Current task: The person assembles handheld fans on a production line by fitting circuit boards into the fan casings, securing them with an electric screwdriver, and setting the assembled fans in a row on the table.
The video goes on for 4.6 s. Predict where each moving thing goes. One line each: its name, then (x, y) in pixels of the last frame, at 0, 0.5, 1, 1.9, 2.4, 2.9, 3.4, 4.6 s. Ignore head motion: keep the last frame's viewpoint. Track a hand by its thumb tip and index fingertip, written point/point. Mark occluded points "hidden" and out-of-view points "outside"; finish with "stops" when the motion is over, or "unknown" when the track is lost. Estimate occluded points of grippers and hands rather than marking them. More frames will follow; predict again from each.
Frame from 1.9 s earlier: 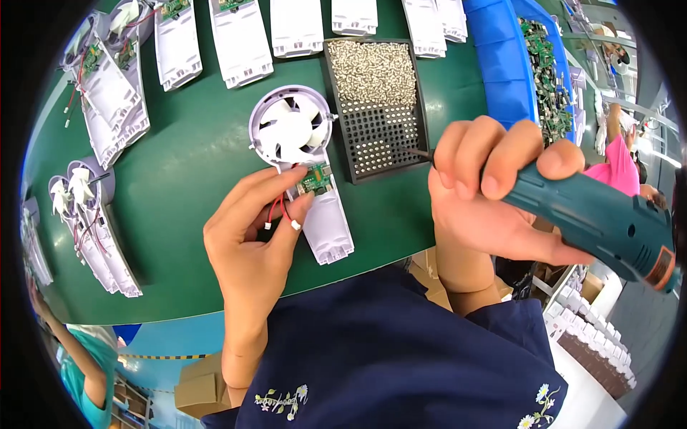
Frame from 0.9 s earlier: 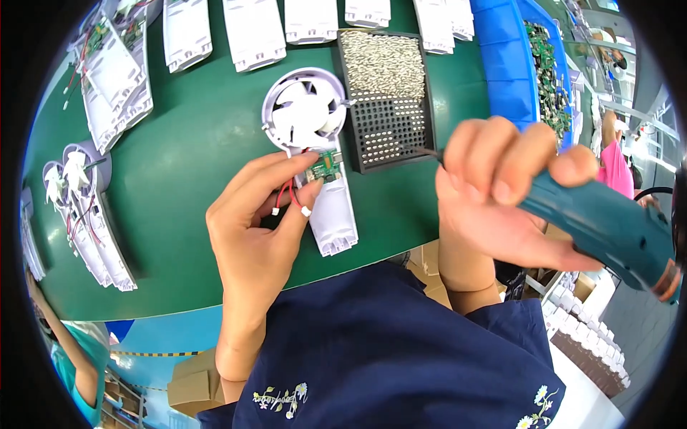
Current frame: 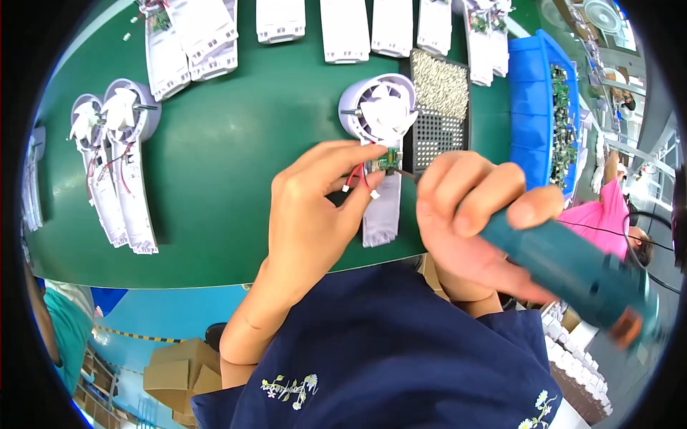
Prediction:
teal electric screwdriver: (553, 257) (578, 233) (562, 206) (559, 199) (563, 176) (568, 103) (552, 95) (461, 160)
lilac handheld fan casing: (381, 152) (373, 150) (322, 40) outside stops
lilac handheld fan casing: (132, 163) (132, 163) (132, 163) (132, 163) (122, 175) (239, 186) (328, 198) (340, 170)
left hand: (374, 175)/(380, 149) (365, 164)/(367, 143) (312, 48)/(312, 21) outside (126, 181)/(113, 151) (217, 198)/(220, 186) (301, 203)/(313, 189) (399, 222)/(388, 177)
right hand: (574, 296)/(555, 207) (585, 265)/(571, 213) (562, 233)/(542, 182) (566, 223)/(543, 174) (571, 211)/(541, 162) (559, 131)/(563, 120) (549, 128)/(556, 119) (427, 209)/(419, 178)

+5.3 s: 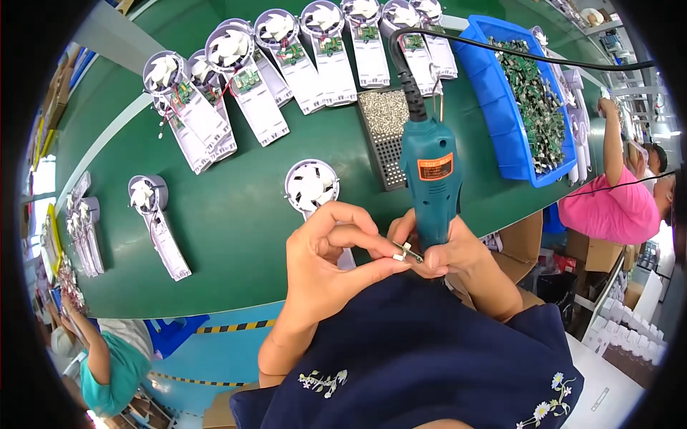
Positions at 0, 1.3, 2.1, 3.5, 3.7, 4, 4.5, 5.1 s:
teal electric screwdriver: (432, 182) (336, 198) (345, 177) (540, 149) (534, 143) (525, 134) (515, 109) (539, 161)
lilac handheld fan casing: (319, 202) (323, 237) (324, 221) (351, 188) stops
small green circuit board: (409, 253) (335, 229) (335, 228) (353, 198) (354, 199) (354, 199) (354, 199) (360, 197)
left hand: (398, 260)/(370, 227) (315, 217)/(308, 210) (319, 229)/(310, 224) (351, 211)/(343, 192) (350, 212)/(341, 192) (351, 211)/(342, 191) (354, 213)/(342, 193) (354, 213)/(352, 190)
right hand: (423, 261)/(391, 219) (349, 241)/(348, 209) (343, 227)/(353, 220) (581, 205)/(499, 128) (574, 199)/(493, 122) (568, 192)/(478, 118) (567, 146)/(483, 94) (595, 209)/(519, 144)

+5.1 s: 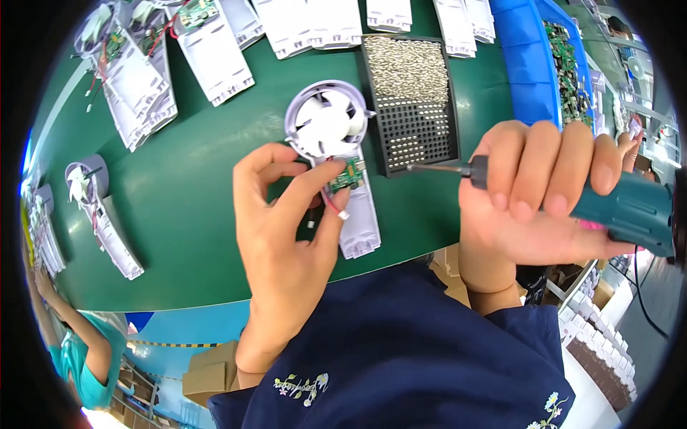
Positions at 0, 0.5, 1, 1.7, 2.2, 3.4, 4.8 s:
teal electric screwdriver: (606, 202) (578, 193) (576, 198) (564, 275) (503, 344) (391, 126) (392, 144)
lilac handheld fan casing: (339, 166) (333, 168) (332, 169) (334, 170) (331, 166) (295, 179) (107, 62)
small green circuit board: (346, 175) (335, 178) (330, 175) (334, 178) (330, 177) (286, 203) hidden
left hand: (335, 195)/(335, 166) (346, 197)/(344, 167) (345, 193)/(345, 179) (337, 191)/(342, 169) (335, 186)/(341, 165) (285, 185)/(273, 161) (116, 232)/(97, 192)
right hand: (635, 274)/(606, 185) (619, 264)/(561, 176) (621, 267)/(546, 183) (584, 326)/(496, 251) (554, 353)/(485, 251) (329, 194)/(341, 168) (348, 204)/(348, 195)

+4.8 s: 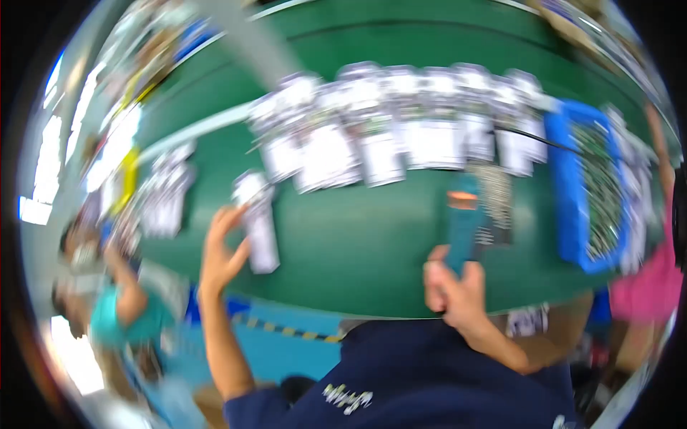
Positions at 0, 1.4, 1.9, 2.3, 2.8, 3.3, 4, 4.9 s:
teal electric screwdriver: (462, 231) (598, 187) (493, 241) (481, 245) (487, 255) (480, 234) (439, 227) (439, 237)
lilac handheld fan casing: (258, 220) (258, 220) (258, 220) (258, 220) (258, 220) (390, 250) (391, 254) (390, 256)
small green circuit board: hidden (542, 227) (448, 281) (445, 299) (440, 300) (437, 276) (407, 269) (402, 270)
left hand: (245, 244)/(241, 209) (420, 284)/(422, 254) (432, 288)/(422, 265) (433, 304)/(410, 281) (417, 310)/(397, 274) (398, 286)/(397, 262) (378, 251)/(382, 248) (390, 274)/(389, 257)
right hand: (430, 266)/(431, 262) (549, 237)/(566, 215) (453, 295)/(457, 261) (451, 311)/(442, 281) (443, 309)/(442, 281) (439, 293)/(441, 260) (406, 281)/(411, 257) (404, 285)/(410, 260)

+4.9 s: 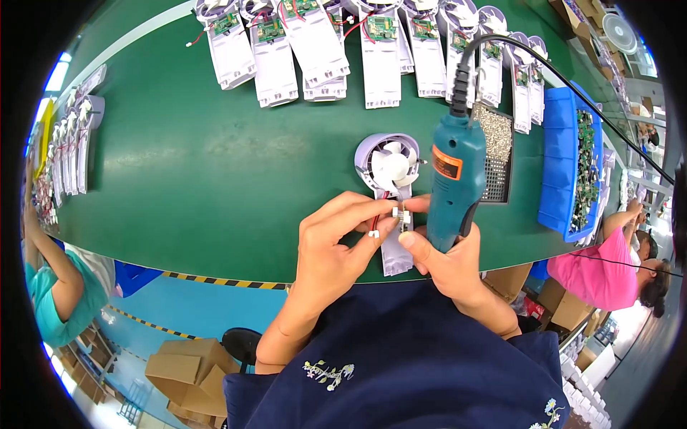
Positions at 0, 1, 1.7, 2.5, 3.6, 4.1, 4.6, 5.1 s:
teal electric screwdriver: (454, 184) (396, 180) (412, 150) (407, 154) (587, 230) (592, 239) (566, 252) (560, 268)
lilac handheld fan casing: (393, 199) (390, 215) (390, 198) (390, 197) (433, 186) stops
small green circuit board: (403, 218) (386, 209) (392, 202) (390, 207) (431, 197) (431, 197) (438, 193) (438, 193)
left hand: (386, 222)/(390, 200) (366, 196)/(364, 187) (373, 204)/(370, 188) (377, 215)/(380, 194) (418, 210)/(423, 186) (418, 210)/(425, 187) (426, 205)/(432, 183) (426, 206)/(433, 183)
right hand: (406, 237)/(410, 206) (405, 220)/(416, 186) (401, 205)/(409, 194) (399, 206)/(407, 198) (600, 272)/(574, 208) (598, 285)/(575, 216) (564, 261)/(554, 241) (561, 301)/(538, 244)

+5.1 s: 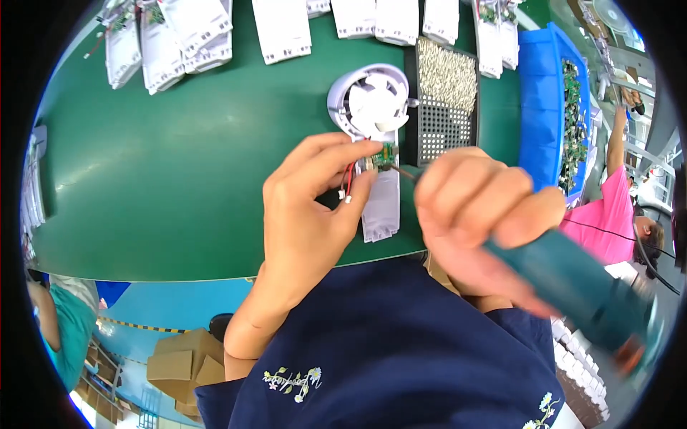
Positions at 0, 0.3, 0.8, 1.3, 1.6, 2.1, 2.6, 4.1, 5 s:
teal electric screwdriver: (553, 271) (492, 129) (455, 128) (432, 101) (424, 91) (501, 47) (516, 70) (513, 83) (507, 90)
lilac handheld fan casing: (376, 148) (379, 154) (386, 167) (355, 136) (353, 132) (426, 45) outside outside outside
small green circuit board: (382, 157) (383, 163) (392, 178) (361, 146) (363, 142) (433, 51) outside outside outside
lilac handheld fan casing: hidden hidden hidden hidden hidden hidden hidden (80, 143) (117, 133)
lilac handheld fan casing: hidden hidden hidden hidden hidden hidden hidden (57, 177) (98, 190)
left hand: (369, 174)/(374, 144) (369, 185)/(376, 150) (372, 198)/(375, 165) (334, 163)/(336, 124) (339, 163)/(344, 126) (416, 65)/(427, 27) outside (89, 167)/(51, 162) (73, 148)/(64, 135)
right hand: (550, 313)/(522, 237) (445, 177)/(444, 145) (405, 188)/(404, 166) (388, 160)/(390, 152) (394, 148)/(392, 148) (459, 69)/(453, 77) (479, 79)/(469, 80) (488, 90)/(478, 85) (485, 93)/(475, 87)

